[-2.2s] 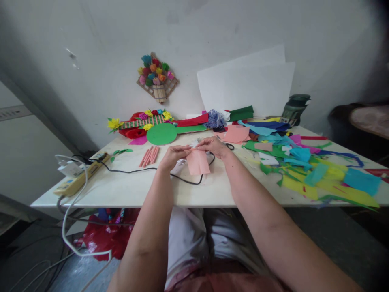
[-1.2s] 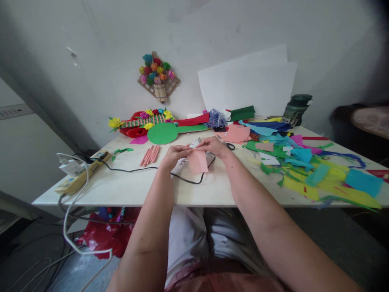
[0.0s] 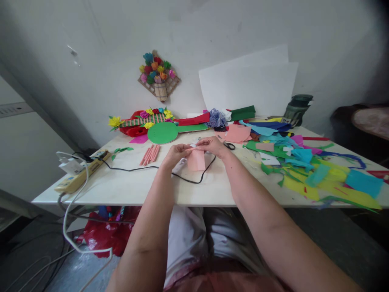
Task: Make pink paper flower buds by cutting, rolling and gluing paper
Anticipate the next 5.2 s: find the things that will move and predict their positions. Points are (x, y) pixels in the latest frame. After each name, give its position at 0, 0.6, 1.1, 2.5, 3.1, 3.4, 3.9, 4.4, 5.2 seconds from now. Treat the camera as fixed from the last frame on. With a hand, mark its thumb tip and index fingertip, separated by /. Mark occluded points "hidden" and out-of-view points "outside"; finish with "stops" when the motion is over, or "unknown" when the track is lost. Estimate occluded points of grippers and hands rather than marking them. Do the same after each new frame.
right hand: (196, 149)/(196, 146) (196, 149)/(196, 146) (193, 145)/(195, 149) (201, 140)/(200, 144) (194, 146)/(201, 149) stops

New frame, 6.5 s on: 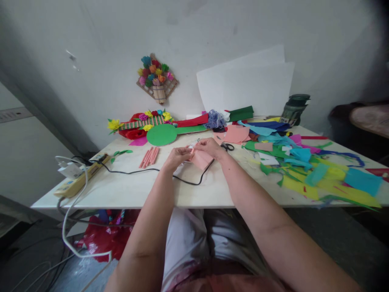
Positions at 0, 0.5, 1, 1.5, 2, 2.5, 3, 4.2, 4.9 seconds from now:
pink paper sheet: (201, 159) (201, 158) (198, 149) (199, 156) (200, 157) (192, 143) (179, 139) (185, 143) (163, 138)
white hot glue gun: hidden hidden hidden hidden hidden hidden (197, 147) (202, 137) (203, 140)
left hand: (195, 155)/(195, 152) (195, 155)/(194, 151) (190, 150)/(188, 147) (196, 154)/(193, 150) (195, 155)/(194, 154) (185, 147)/(184, 146) (176, 144)/(174, 144) (180, 144)/(179, 144) (161, 143)/(161, 144)
right hand: (193, 146)/(198, 150) (195, 145)/(195, 147) (194, 140)/(193, 139) (193, 143)/(195, 146) (193, 144)/(195, 147) (201, 139)/(199, 140) (201, 151)/(200, 146) (196, 143)/(197, 146) (196, 146)/(199, 148)

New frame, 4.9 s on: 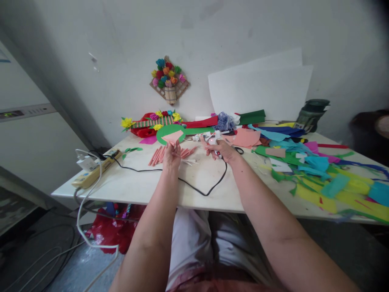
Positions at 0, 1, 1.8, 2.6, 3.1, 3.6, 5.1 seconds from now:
pink paper sheet: (173, 138) (180, 134) (198, 144) (202, 146) stops
white hot glue gun: (213, 141) (225, 132) (231, 129) (219, 137) stops
left hand: (170, 142)/(171, 143) (176, 142)/(175, 142) (190, 146)/(191, 144) stops
right hand: (206, 147)/(208, 150) (216, 135)/(218, 137) (225, 128)/(224, 131) (210, 140)/(211, 147) (209, 142)/(214, 147) stops

